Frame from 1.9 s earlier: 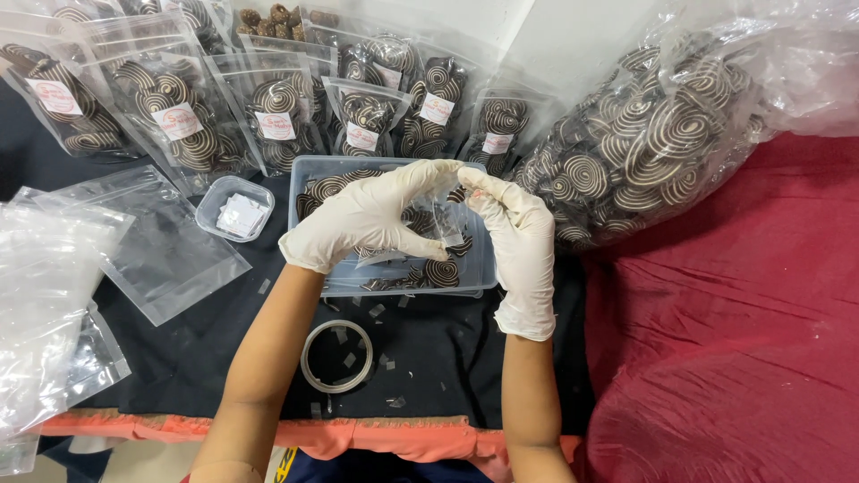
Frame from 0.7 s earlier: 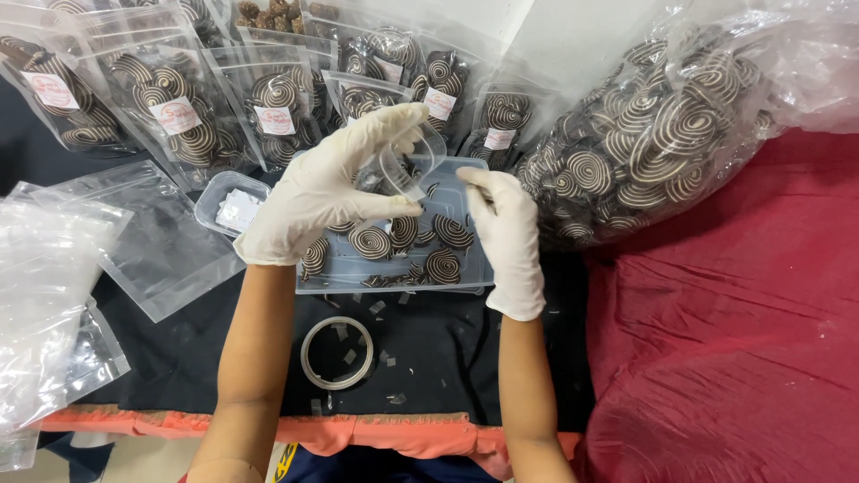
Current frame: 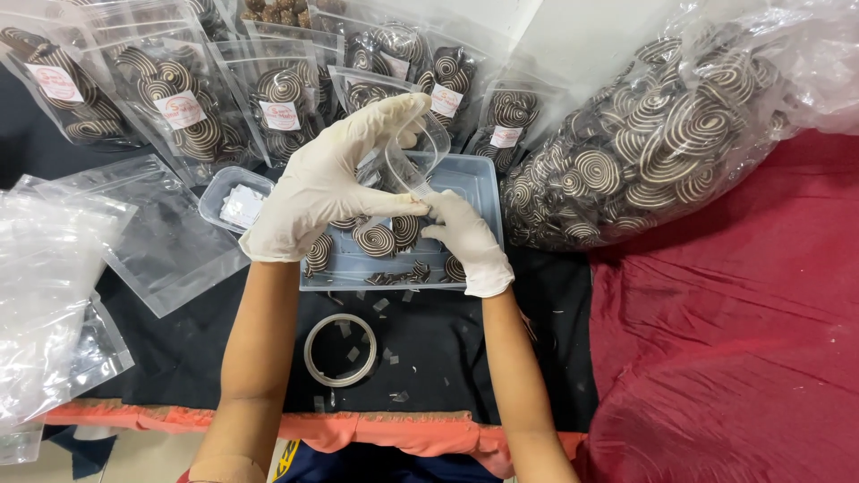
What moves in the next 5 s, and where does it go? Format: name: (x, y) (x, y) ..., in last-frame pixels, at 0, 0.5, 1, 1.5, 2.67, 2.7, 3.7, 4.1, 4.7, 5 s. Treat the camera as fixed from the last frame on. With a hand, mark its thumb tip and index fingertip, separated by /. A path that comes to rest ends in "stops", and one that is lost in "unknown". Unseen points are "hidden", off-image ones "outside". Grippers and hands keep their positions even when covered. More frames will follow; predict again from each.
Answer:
clear zip pouch of spiral biscuits: (400, 169) (404, 168) (407, 175) (431, 198) (414, 182) (414, 180) (386, 157) (390, 160) (412, 178) (437, 206)
brown and cream spiral biscuit: (456, 235) (456, 235) (454, 232) (527, 173) (408, 178) (405, 176) hidden hidden hidden hidden
brown and cream spiral biscuit: (455, 268) (455, 268) (455, 268) (455, 268) (455, 268) (455, 268) hidden hidden (513, 160) (492, 202)
left hand: (425, 212)/(418, 97) (425, 210)/(418, 98) (428, 218)/(422, 104) (459, 227)/(471, 124) (445, 218)/(445, 102) (443, 217)/(441, 99) (423, 204)/(403, 77) (431, 206)/(410, 83) (444, 219)/(443, 107) (466, 241)/(489, 136)
right hand: (422, 235)/(417, 212) (448, 211)/(438, 196) (446, 240)/(446, 236) (520, 182)/(556, 153) (468, 190)/(469, 173) (449, 199)/(455, 184) (416, 203)/(419, 188) (399, 214)/(420, 199) (511, 183)/(509, 140) (487, 210)/(498, 182)

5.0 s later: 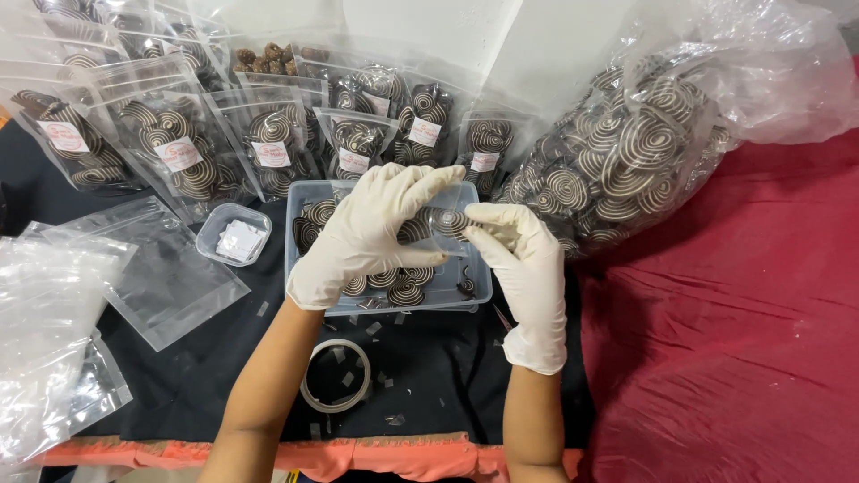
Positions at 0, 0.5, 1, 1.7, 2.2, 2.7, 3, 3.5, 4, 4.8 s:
clear zip pouch of spiral biscuits: (419, 231) (425, 231) (430, 251) (444, 280) (434, 288) (435, 278) (437, 262) (436, 250) (430, 254) (444, 261)
left hand: (448, 262)/(461, 165) (465, 261)/(460, 155) (435, 287)/(447, 168) (455, 287)/(471, 245) (446, 306)/(460, 263) (443, 310)/(453, 256) (455, 289)/(457, 236) (453, 275)/(453, 218) (478, 237)/(476, 207) (475, 244)/(476, 230)
right hand: (466, 232)/(474, 206) (443, 240)/(451, 204) (468, 249)/(471, 224) (498, 259)/(498, 260) (477, 279)/(473, 265) (473, 261)/(469, 253) (502, 218)/(481, 219) (476, 242)/(476, 223) (478, 238)/(495, 202) (475, 234)/(476, 222)

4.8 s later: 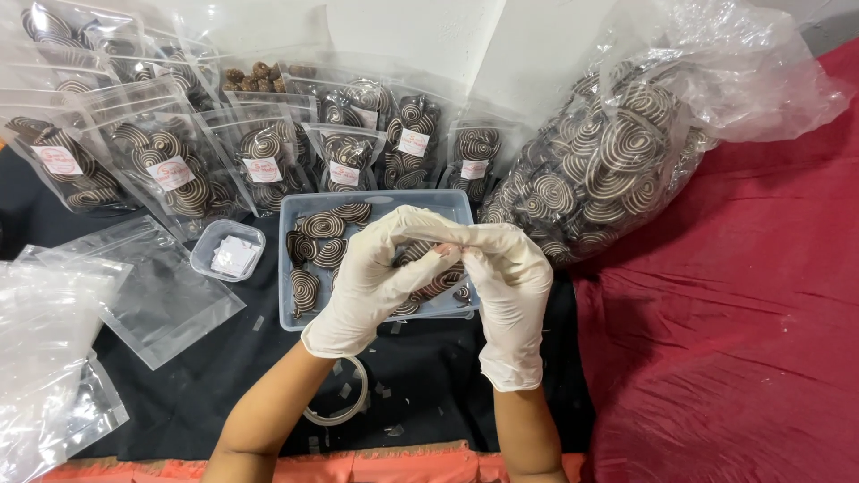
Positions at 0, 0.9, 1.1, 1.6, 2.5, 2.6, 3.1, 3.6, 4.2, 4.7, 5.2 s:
clear zip pouch of spiral biscuits: (429, 268) (447, 276) (446, 275) (439, 282) (464, 293) (466, 296) (477, 294) (477, 298) (478, 295) (481, 287) (460, 296)
left hand: (458, 250)/(458, 236) (440, 240)/(448, 232) (416, 242)/(435, 237) (425, 265)/(419, 248) (478, 261)/(464, 258) (480, 264)/(470, 263) (492, 283)/(485, 274) (483, 289)/(482, 282) (491, 281)/(479, 273) (472, 260)/(462, 249) (444, 274)/(447, 255)
right hand: (460, 241)/(460, 228) (480, 245)/(480, 239) (487, 256)/(476, 241) (462, 268)/(471, 256) (469, 262)/(465, 262) (471, 261)/(468, 259) (481, 278)/(497, 267) (483, 277)/(491, 277) (464, 277)/(478, 269) (488, 262)/(487, 252) (501, 288)/(474, 261)

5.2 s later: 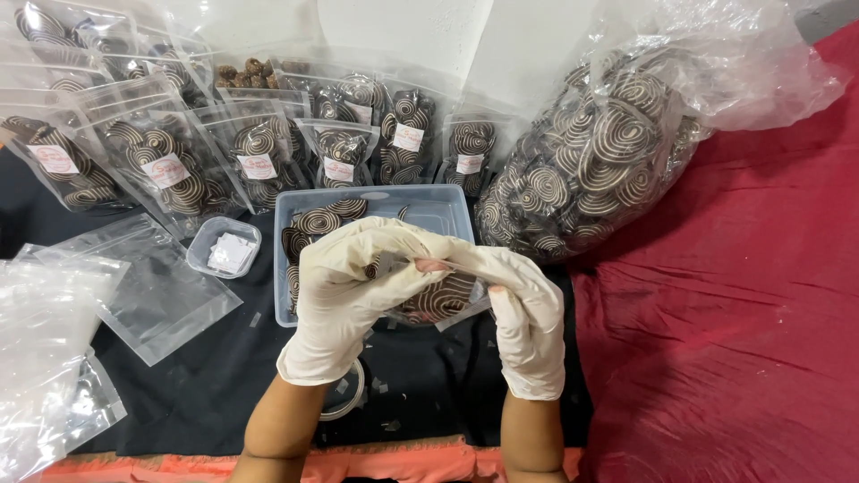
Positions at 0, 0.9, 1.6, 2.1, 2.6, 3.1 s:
clear zip pouch of spiral biscuits: (446, 287) (435, 315) (446, 285) (441, 269) stops
left hand: (429, 265)/(431, 245) (444, 281)/(444, 243) (390, 247)/(451, 213) (447, 246)/(448, 185) (411, 242)/(446, 190) (393, 238)/(440, 185)
right hand: (487, 278)/(461, 252) (462, 272)/(461, 256) (496, 260)/(466, 244) (454, 250)/(456, 232) (475, 245)/(463, 237) (485, 248)/(464, 234)

